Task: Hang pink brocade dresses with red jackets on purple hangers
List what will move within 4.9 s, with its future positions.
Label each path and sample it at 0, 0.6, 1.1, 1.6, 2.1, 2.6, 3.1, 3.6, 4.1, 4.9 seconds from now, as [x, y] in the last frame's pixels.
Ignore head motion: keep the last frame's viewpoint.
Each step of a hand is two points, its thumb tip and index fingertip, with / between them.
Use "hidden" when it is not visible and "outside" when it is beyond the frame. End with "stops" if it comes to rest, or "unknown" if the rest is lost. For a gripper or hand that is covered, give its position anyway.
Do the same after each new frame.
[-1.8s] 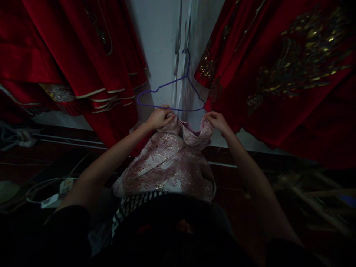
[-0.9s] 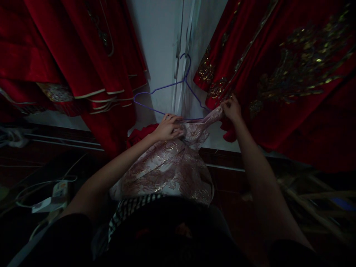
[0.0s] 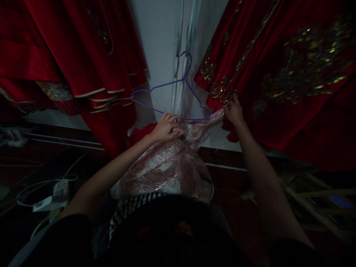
left hand: [182, 132]/[180, 131] [188, 128]/[186, 128] [184, 125]/[182, 126] [184, 124]/[183, 126] [184, 123]/[182, 125] [185, 117]/[184, 120] [140, 106]/[141, 108] [140, 104]/[141, 105] [139, 103]/[140, 103] [153, 123]/[152, 122]
right hand: [224, 106]/[222, 104] [213, 95]/[213, 95] [225, 126]/[225, 124] [221, 113]/[220, 112] [229, 113]/[225, 113] [211, 101]/[208, 100] [212, 100]/[211, 101] [213, 99]/[212, 100] [214, 98]/[213, 100] [210, 100]/[210, 102]

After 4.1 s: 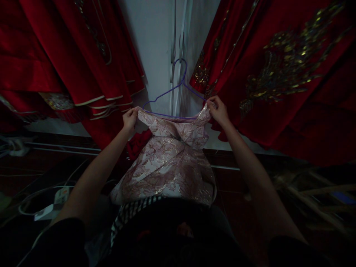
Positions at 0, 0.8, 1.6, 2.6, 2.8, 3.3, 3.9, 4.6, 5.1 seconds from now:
short red jacket: [140, 142] [140, 140] [133, 129] [146, 118] [147, 117] [148, 115] [174, 109] [174, 110] [178, 110]
purple hanger: [178, 99] [176, 99] [177, 99] [175, 98] [174, 97] [174, 96] [181, 98] [180, 99] [180, 83]
left hand: [137, 108]/[138, 108] [151, 127]/[151, 126] [134, 104]/[132, 105] [155, 97]/[154, 102] [153, 95]/[153, 99] [152, 96]/[151, 98] [163, 109]/[162, 110] stops
right hand: [208, 101]/[208, 102] [205, 102]/[206, 104] [205, 102]/[205, 105] [185, 108]/[182, 110] [176, 113]/[170, 115] [169, 116]/[171, 117] [217, 98]/[213, 95] [228, 107]/[227, 106] [220, 108]/[218, 101]

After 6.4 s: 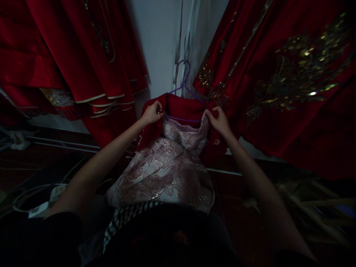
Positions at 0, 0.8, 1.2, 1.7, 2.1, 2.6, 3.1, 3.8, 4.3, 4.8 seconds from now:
short red jacket: [182, 113] [176, 122] stops
left hand: [163, 115]/[162, 110] [175, 125]/[172, 120] [175, 124]/[175, 123] [177, 126]/[177, 124] [179, 125]/[179, 124] [181, 124]/[181, 124] [178, 116]/[176, 120] [171, 136]/[170, 134] [162, 132]/[160, 127] [161, 127]/[160, 125]
right hand: [207, 111]/[211, 113] [182, 121]/[182, 119] [180, 122]/[180, 120] [180, 124]/[180, 120] [181, 123]/[182, 119] [182, 120]/[184, 116] [179, 139]/[182, 130] [183, 135]/[186, 128] [168, 130]/[168, 127] [164, 127]/[165, 126]

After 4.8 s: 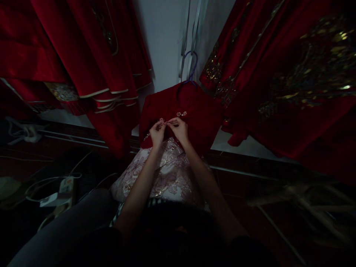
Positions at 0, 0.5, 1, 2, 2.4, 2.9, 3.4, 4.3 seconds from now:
short red jacket: [181, 117] [181, 118] [181, 118] [182, 119] [173, 115] [171, 118] [179, 117] [179, 119]
left hand: [165, 123]/[164, 121] [165, 124]/[164, 122] [165, 124]/[165, 123] [161, 137]/[162, 132] [164, 139]/[161, 137] [170, 139]/[169, 136] [178, 141]/[176, 139] [177, 144]/[177, 141]
right hand: [168, 123]/[169, 123] [169, 122]/[169, 123] [170, 124]/[169, 124] [179, 145]/[179, 141] [167, 136]/[169, 134] [173, 134]/[174, 133] [181, 135]/[181, 134] [181, 140]/[180, 139]

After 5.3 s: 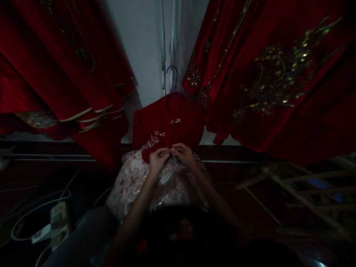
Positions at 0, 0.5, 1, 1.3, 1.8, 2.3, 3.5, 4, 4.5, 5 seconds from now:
left hand: [170, 154]/[169, 151] [170, 154]/[170, 152] [170, 158]/[167, 155] [171, 157]/[169, 153] [171, 157]/[169, 155] [169, 154]/[168, 153] [176, 127]/[175, 123] [179, 124]/[179, 122] [179, 125]/[179, 123] [176, 124]/[177, 122]
right hand: [173, 149]/[173, 147] [173, 150]/[172, 148] [175, 157]/[177, 149] [178, 157]/[179, 149] [174, 157]/[175, 152] [175, 159]/[176, 153] [175, 161]/[176, 154] [175, 161]/[176, 154] [175, 161]/[175, 154] [181, 148]/[181, 144]

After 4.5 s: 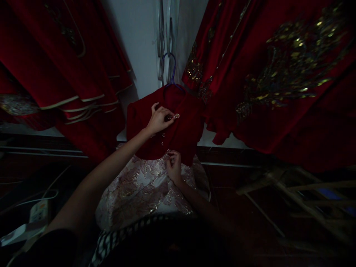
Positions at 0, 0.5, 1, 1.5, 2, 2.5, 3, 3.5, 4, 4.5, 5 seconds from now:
pink brocade dress: [154, 185] [154, 185] [154, 185] [154, 185] [161, 169] [161, 170] [160, 174] [161, 174] [159, 176] [159, 175] [161, 169]
short red jacket: [166, 125] [165, 126] [163, 109] [159, 108] [124, 152] [117, 144] stops
left hand: [175, 120]/[176, 118] [172, 119]/[173, 116] [139, 107]/[133, 93] [120, 102]/[122, 102] [123, 150]/[123, 136] [142, 105]/[144, 106] [143, 130]/[141, 133] [173, 130]/[174, 129] [171, 131]/[172, 132] [173, 132]/[176, 132] [143, 106]/[145, 108]
right hand: [170, 161]/[170, 153] [176, 146]/[177, 142] [188, 107]/[193, 105] [200, 109]/[200, 109] [202, 106]/[202, 108] [203, 104]/[201, 104] [207, 126]/[203, 127] [204, 102]/[200, 103] [220, 106]/[216, 106] [212, 102]/[209, 104] [200, 100]/[200, 99]

